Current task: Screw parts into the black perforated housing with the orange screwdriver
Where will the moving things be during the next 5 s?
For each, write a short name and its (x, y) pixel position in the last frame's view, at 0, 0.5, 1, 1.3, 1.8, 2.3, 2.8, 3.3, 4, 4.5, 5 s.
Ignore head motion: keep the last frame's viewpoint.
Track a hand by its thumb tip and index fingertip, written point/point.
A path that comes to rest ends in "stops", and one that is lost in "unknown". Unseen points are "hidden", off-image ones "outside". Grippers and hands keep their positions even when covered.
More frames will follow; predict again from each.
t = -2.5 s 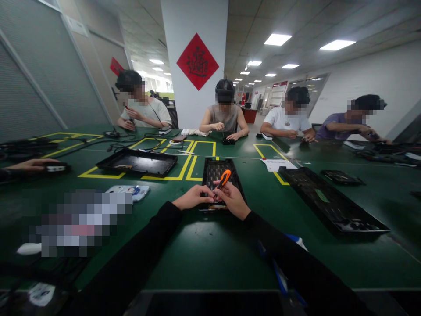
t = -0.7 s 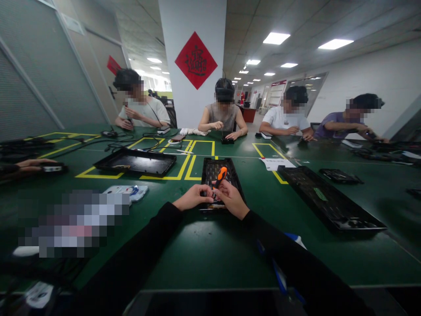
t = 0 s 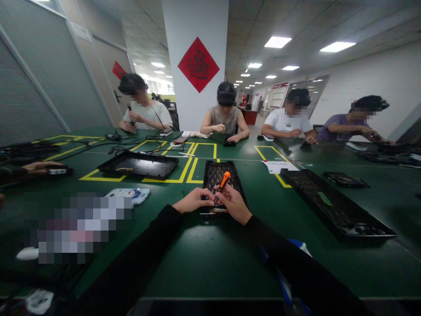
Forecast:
left hand: (214, 205)/(214, 204) (215, 206)/(213, 203) (216, 205)/(212, 204) (214, 205)/(214, 204) (216, 206)/(212, 204) (216, 206)/(212, 204) (217, 204)/(215, 202) (203, 180)/(199, 186) stops
right hand: (219, 195)/(216, 189) (218, 196)/(215, 189) (217, 197)/(214, 189) (218, 196)/(215, 189) (218, 196)/(215, 188) (218, 196)/(217, 188) (221, 192)/(220, 186) (221, 189)/(218, 182) stops

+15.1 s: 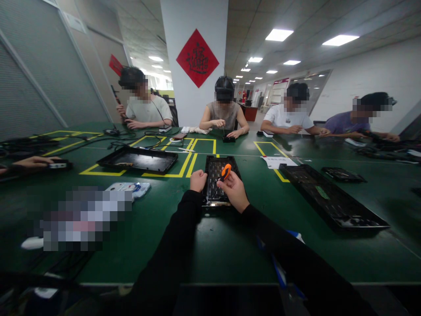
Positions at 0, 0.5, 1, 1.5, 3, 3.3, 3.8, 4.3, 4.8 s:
orange and black screwdriver: (225, 173) (227, 174) (224, 172) (225, 172) (232, 176) stops
right hand: (220, 183)/(222, 171) (220, 182)/(220, 172) (221, 181)/(220, 172) (221, 181)/(220, 172) (230, 177)/(229, 174) stops

